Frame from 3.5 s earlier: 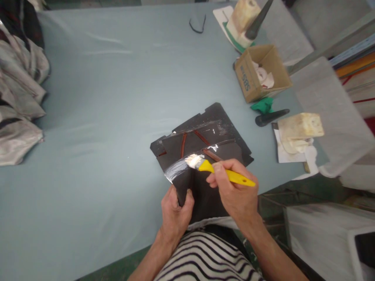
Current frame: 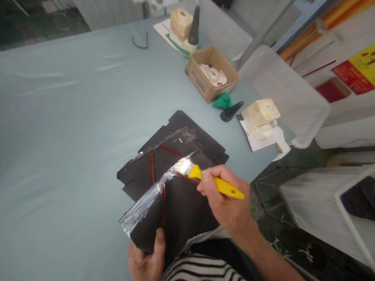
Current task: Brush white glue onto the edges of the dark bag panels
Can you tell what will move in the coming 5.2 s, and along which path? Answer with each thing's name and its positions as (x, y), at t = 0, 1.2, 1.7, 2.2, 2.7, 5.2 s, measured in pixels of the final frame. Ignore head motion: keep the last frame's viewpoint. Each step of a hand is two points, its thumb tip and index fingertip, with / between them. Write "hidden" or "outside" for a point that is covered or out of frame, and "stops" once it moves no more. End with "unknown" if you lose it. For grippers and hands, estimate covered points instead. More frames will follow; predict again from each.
yellow-handled glue brush: (207, 179) (229, 155) (218, 169) (208, 172) (192, 181) outside
left hand: (157, 230)/(154, 251) (152, 229)/(150, 247) (154, 228)/(147, 255) (156, 230)/(148, 255) (156, 227)/(151, 250) unknown
right hand: (206, 170)/(205, 179) (226, 149)/(225, 159) (213, 165)/(212, 174) (206, 168)/(204, 176) (193, 170)/(193, 179) outside

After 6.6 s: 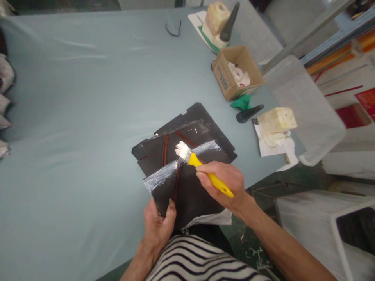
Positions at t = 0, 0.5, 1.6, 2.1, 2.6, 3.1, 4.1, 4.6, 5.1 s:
yellow-handled glue brush: (202, 168) (195, 170) (228, 143) (228, 135) (245, 142) (242, 150) hidden hidden (99, 187)
dark bag panel with red stripes and grey lining: (190, 191) (191, 191) (189, 190) (190, 190) (188, 190) (193, 189) (194, 195) (140, 203) (62, 216)
left hand: (170, 200)/(169, 207) (170, 200)/(170, 202) (167, 201)/(164, 211) (168, 202)/(164, 209) (169, 202)/(163, 205) (168, 201)/(167, 201) (175, 213)/(165, 202) unknown
right hand: (199, 172)/(195, 175) (193, 175)/(190, 178) (226, 139)/(223, 142) (222, 126)/(218, 133) (244, 129)/(243, 140) (237, 138)/(238, 149) unknown

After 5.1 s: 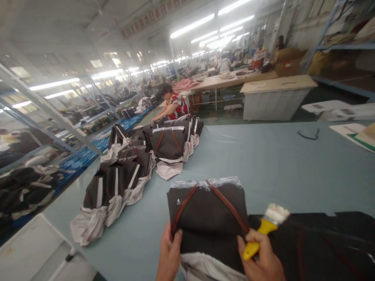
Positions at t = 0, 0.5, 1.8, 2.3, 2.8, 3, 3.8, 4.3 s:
yellow-handled glue brush: (265, 230) (179, 156) (223, 241) outside outside outside outside outside
dark bag panel with red stripes and grey lining: (209, 226) (159, 158) (176, 157) stops
dark bag panel with red stripes and grey lining: (322, 256) (322, 256) (322, 256) (322, 256) (322, 256) (322, 256) (322, 256) outside
left hand: (181, 227)/(180, 218) (146, 161)/(147, 160) unknown
right hand: (225, 227)/(232, 229) (172, 166)/(170, 165) (203, 245)/(208, 247) outside unknown

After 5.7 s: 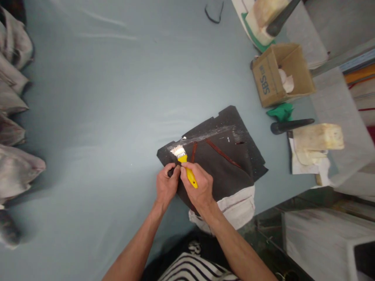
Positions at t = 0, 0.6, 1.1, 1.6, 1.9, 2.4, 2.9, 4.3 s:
yellow-handled glue brush: (185, 165) (195, 159) (184, 166) (189, 168) (194, 162) (197, 162) (194, 163) (230, 143)
dark bag panel with red stripes and grey lining: (216, 173) (216, 175) (216, 173) (216, 172) (215, 172) (215, 173) (212, 173) (201, 175)
left hand: (179, 166)/(180, 170) (178, 166)/(179, 168) (178, 166)/(179, 168) (178, 165)/(179, 167) (179, 166)/(178, 168) (178, 165)/(177, 166) (178, 164)/(176, 165) (179, 163)/(173, 165)
right hand: (186, 168)/(182, 166) (191, 163)/(186, 163) (187, 166)/(183, 166) (192, 167)/(188, 167) (194, 162)/(190, 162) (197, 163)/(192, 164) (197, 164)/(193, 164) (236, 142)/(231, 142)

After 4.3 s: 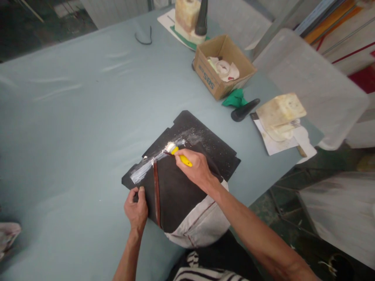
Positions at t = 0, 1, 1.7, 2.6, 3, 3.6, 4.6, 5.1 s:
yellow-handled glue brush: (179, 155) (179, 156) (151, 178) (166, 169) (160, 174) (208, 146) (261, 216) outside
dark bag panel with red stripes and grey lining: (179, 187) (179, 186) (183, 182) (180, 191) (179, 189) (182, 186) (244, 201) (310, 251)
left hand: (143, 187)/(142, 189) (143, 187)/(142, 190) (142, 189)/(144, 191) (142, 190)/(146, 191) (141, 190)/(144, 190) (140, 189)/(142, 188) (247, 241)/(249, 236) outside/(320, 268)
right hand: (183, 152)/(180, 153) (178, 156)/(176, 157) (150, 176)/(149, 179) (164, 171)/(164, 170) (159, 174)/(159, 174) (208, 150)/(206, 146) (236, 243)/(242, 225) (320, 274)/(324, 251)

